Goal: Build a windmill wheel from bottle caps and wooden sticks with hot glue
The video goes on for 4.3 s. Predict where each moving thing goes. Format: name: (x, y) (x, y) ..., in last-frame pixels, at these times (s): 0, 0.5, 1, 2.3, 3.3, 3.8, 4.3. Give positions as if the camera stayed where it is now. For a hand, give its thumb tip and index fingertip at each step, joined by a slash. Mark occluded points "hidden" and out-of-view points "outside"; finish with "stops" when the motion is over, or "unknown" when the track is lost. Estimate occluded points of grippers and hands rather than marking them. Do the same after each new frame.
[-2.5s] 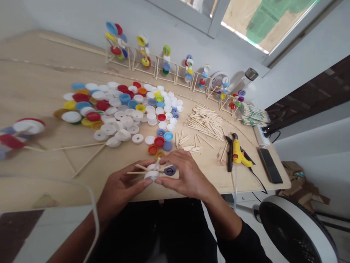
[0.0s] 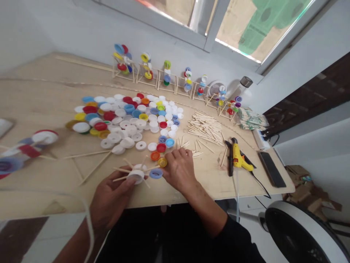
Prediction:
white cap wheel hub with wooden spokes: (136, 175) (142, 173) (147, 171) stops
yellow hot glue gun: (238, 157) (238, 157) (238, 157) (238, 153) (245, 152) (205, 171) (187, 181)
blue bottle cap with dark logo: (156, 174) (161, 172) (165, 171) (167, 168) (166, 167) (164, 164) (162, 164)
yellow bottle cap: (162, 162) (178, 186) (176, 170) (172, 167) stops
plain periwinkle bottle cap: (168, 152) (178, 168) (171, 160) (167, 152) stops
left hand: (140, 178)/(131, 173) (145, 175)/(137, 169) (150, 172)/(143, 168) (153, 174)/(141, 171) (156, 174)/(143, 171) (155, 174)/(143, 170) (152, 175)/(142, 169)
right hand: (157, 167)/(166, 161) (178, 191)/(177, 184) (177, 175)/(177, 169) (232, 167)/(230, 159) (242, 161)/(244, 153) (199, 179)/(198, 180) (182, 188)/(189, 193)

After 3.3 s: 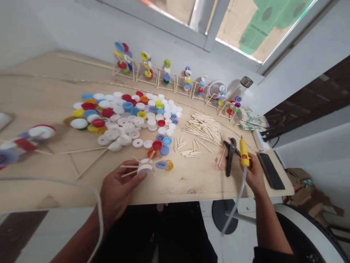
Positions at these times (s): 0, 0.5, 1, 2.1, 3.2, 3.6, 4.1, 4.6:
white cap wheel hub with wooden spokes: (145, 168) (145, 168) (144, 168) (142, 169) (139, 169) (137, 167) stops
yellow hot glue gun: (244, 153) (200, 170) (179, 181) (176, 179) (236, 154) (236, 154) (234, 154) (233, 157)
blue bottle cap with dark logo: (161, 165) (160, 163) (158, 162) (156, 161) (155, 164) stops
left hand: (150, 172)/(137, 169) (150, 172)/(138, 168) (147, 173)/(137, 167) (144, 174)/(136, 167) (143, 171)/(131, 168) (142, 171)/(128, 167) (140, 169)/(129, 167) (138, 170)/(131, 166)
right hand: (240, 162)/(242, 154) (194, 178)/(193, 179) (176, 186)/(183, 193) (176, 183)/(181, 189) (241, 162)/(237, 154) (240, 163)/(236, 155) (239, 162)/(237, 152) (166, 174)/(169, 163)

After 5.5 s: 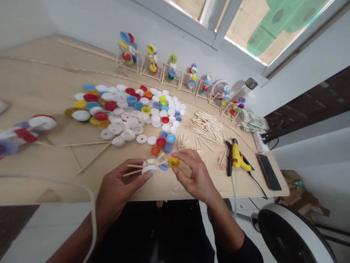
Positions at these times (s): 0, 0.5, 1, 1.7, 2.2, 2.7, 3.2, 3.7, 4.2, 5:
white cap wheel hub with wooden spokes: (149, 169) (152, 171) (152, 172) (150, 171) (157, 178) (149, 174) (144, 170) (138, 168) (136, 166) (154, 171)
blue bottle cap with dark logo: (164, 167) (164, 169) (164, 171) (166, 174) (162, 179) (157, 185) (149, 183) (144, 179) (143, 177) (156, 184)
yellow bottle cap: (174, 162) (168, 164) (168, 165) (167, 165) (174, 176) (167, 176) (161, 175) (155, 172) (153, 170) (161, 173)
red bottle cap: (161, 142) (161, 142) (161, 142) (161, 142) (161, 142) (161, 142) (161, 142) (161, 142) (162, 142) (168, 152)
left hand: (154, 172)/(143, 167) (156, 176)/(146, 169) (157, 177)/(147, 170) (154, 174)/(147, 169) (159, 186)/(156, 177) (152, 183)/(148, 174) (145, 176)/(143, 172) (141, 171)/(134, 168) (137, 168)/(135, 167) (156, 175)/(150, 172)
right hand: (175, 169)/(169, 156) (168, 169)/(162, 160) (168, 171)/(163, 163) (180, 162)/(174, 153) (157, 186)/(156, 173) (154, 176)/(155, 169) (145, 175)/(151, 166) (169, 149)/(167, 142) (162, 145)/(159, 142) (156, 178)/(158, 167)

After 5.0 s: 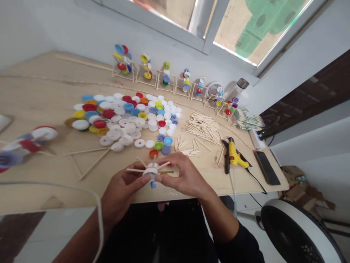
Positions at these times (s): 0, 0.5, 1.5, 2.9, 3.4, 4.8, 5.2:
white cap wheel hub with wooden spokes: (151, 172) (148, 170) (140, 166) stops
yellow hot glue gun: (235, 155) (235, 155) (241, 150) (178, 177) (177, 176) (213, 160) (240, 151)
blue bottle cap with dark logo: (153, 184) (153, 181) (147, 175) (149, 172) stops
yellow bottle cap: (158, 174) (162, 175) (155, 169) (156, 165) stops
red bottle cap: (165, 154) (170, 161) stops
left hand: (153, 175)/(148, 173) (150, 172)/(144, 171) (144, 166)/(138, 164) (145, 171)/(137, 166) stops
right hand: (153, 178)/(155, 168) (171, 170)/(170, 162) (238, 158)/(239, 152) (177, 182)/(183, 187) (177, 181)/(183, 187) (205, 169)/(204, 167) (238, 155)/(239, 152)

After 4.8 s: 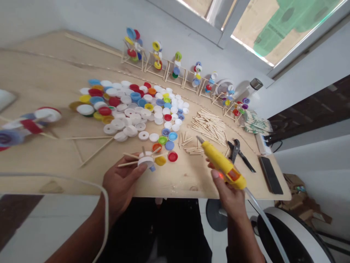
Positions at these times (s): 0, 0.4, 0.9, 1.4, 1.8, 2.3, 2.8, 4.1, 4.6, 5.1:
white cap wheel hub with wooden spokes: (145, 160) (145, 160) (144, 159) (143, 159) (136, 159) (144, 160) (148, 163) (157, 171) (153, 171) (133, 174)
yellow hot glue gun: (223, 164) (249, 156) (239, 155) (240, 158) stops
blue bottle cap with dark logo: (152, 168) (152, 168) (152, 168) (151, 168) (142, 169) (147, 171) (149, 174) (147, 186) hidden hidden
yellow bottle cap: (160, 161) (160, 160) (159, 160) (159, 161) (151, 161) (157, 165) (160, 168) (160, 186) (154, 186) (138, 185)
red bottle cap: (172, 156) (172, 156) (172, 156) (172, 156) (173, 157) (177, 157) (170, 160) (172, 175) (161, 178) (151, 180)
left hand: (151, 165)/(140, 163) (150, 165)/(140, 161) (148, 163)/(138, 160) (148, 162)/(138, 160) (141, 164)/(130, 159) (149, 166)/(137, 158) (150, 171)/(143, 162) (159, 178)/(155, 168) (153, 180)/(151, 171) (131, 176)/(131, 171)
right hand: (211, 172)/(210, 169) (245, 160)/(246, 157) (242, 162)/(238, 156) (213, 168)/(210, 159) (169, 161)/(174, 155) (178, 164)/(174, 153) (168, 166)/(164, 157) (157, 178)/(161, 173) (150, 179)/(158, 172) (160, 154)/(160, 151)

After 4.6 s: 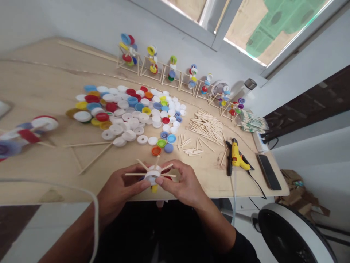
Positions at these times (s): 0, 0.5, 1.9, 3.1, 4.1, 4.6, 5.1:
white cap wheel hub with wooden spokes: (153, 174) (133, 178) (154, 169) (148, 163) (149, 161) (149, 162) (146, 163)
yellow hot glue gun: (237, 157) (237, 157) (237, 157) (238, 155) (251, 150) (198, 174) (182, 177)
yellow bottle cap: (154, 188) (138, 189) (154, 181) (151, 174) (152, 172) (154, 171) hidden
red bottle cap: (162, 180) (152, 183) (167, 177) (163, 170) (164, 166) (163, 161) (159, 158)
orange bottle cap: (156, 151) (156, 151) (176, 165) stops
left hand: (154, 183)/(151, 174) (131, 180)/(131, 175) (155, 175)/(151, 168) (154, 167)/(144, 161) (154, 163)/(146, 161) (152, 165)/(144, 163) (149, 167)/(142, 160)
right hand: (150, 181)/(158, 174) (159, 157)/(159, 154) (172, 170)/(171, 164) (227, 164)/(224, 158) (244, 156)/(242, 154) (191, 181)/(192, 183) (180, 183)/(185, 189)

